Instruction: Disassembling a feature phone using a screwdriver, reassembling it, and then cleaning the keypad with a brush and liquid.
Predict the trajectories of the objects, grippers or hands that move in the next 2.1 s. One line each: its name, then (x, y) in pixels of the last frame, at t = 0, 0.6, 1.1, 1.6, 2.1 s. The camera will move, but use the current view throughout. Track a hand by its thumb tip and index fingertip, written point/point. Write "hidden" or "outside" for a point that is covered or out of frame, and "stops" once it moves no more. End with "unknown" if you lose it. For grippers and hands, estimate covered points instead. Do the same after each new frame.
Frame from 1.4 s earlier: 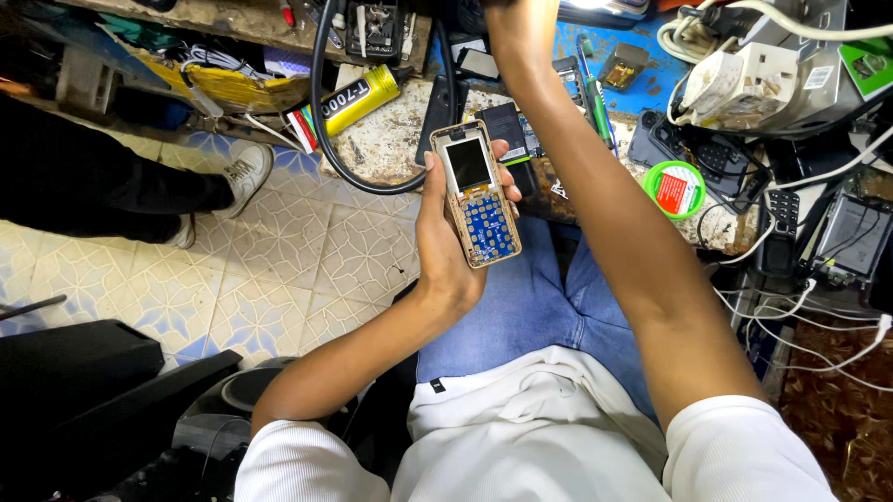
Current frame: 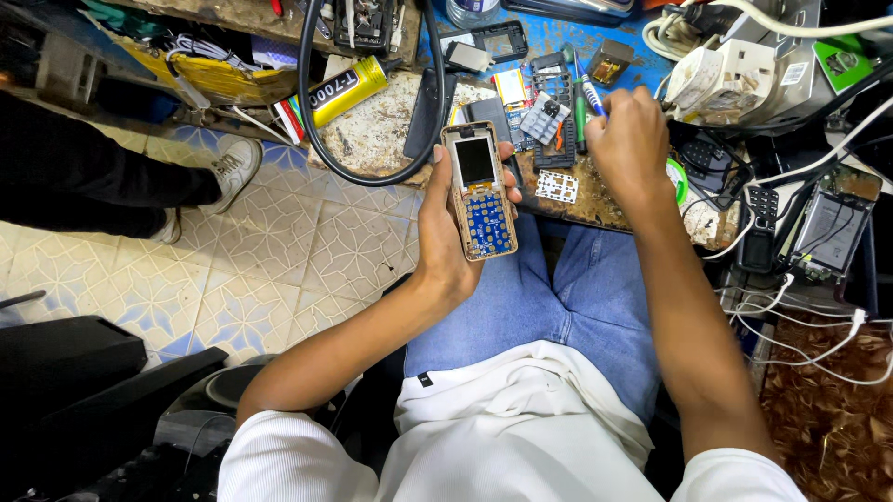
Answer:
opened feature phone with blue keypad board: (479, 191) (484, 191) (497, 203) (495, 202) (491, 194)
blue and white toothbrush: (593, 98) (564, 192) (568, 224) (556, 243) (561, 256)
left hand: (437, 150)/(508, 148) (447, 150)/(513, 150) (462, 152)/(532, 159) stops
right hand: (604, 123)/(606, 109) (608, 195)/(580, 173) (609, 229)/(577, 218) (600, 237)/(570, 224) (600, 251)/(571, 243)

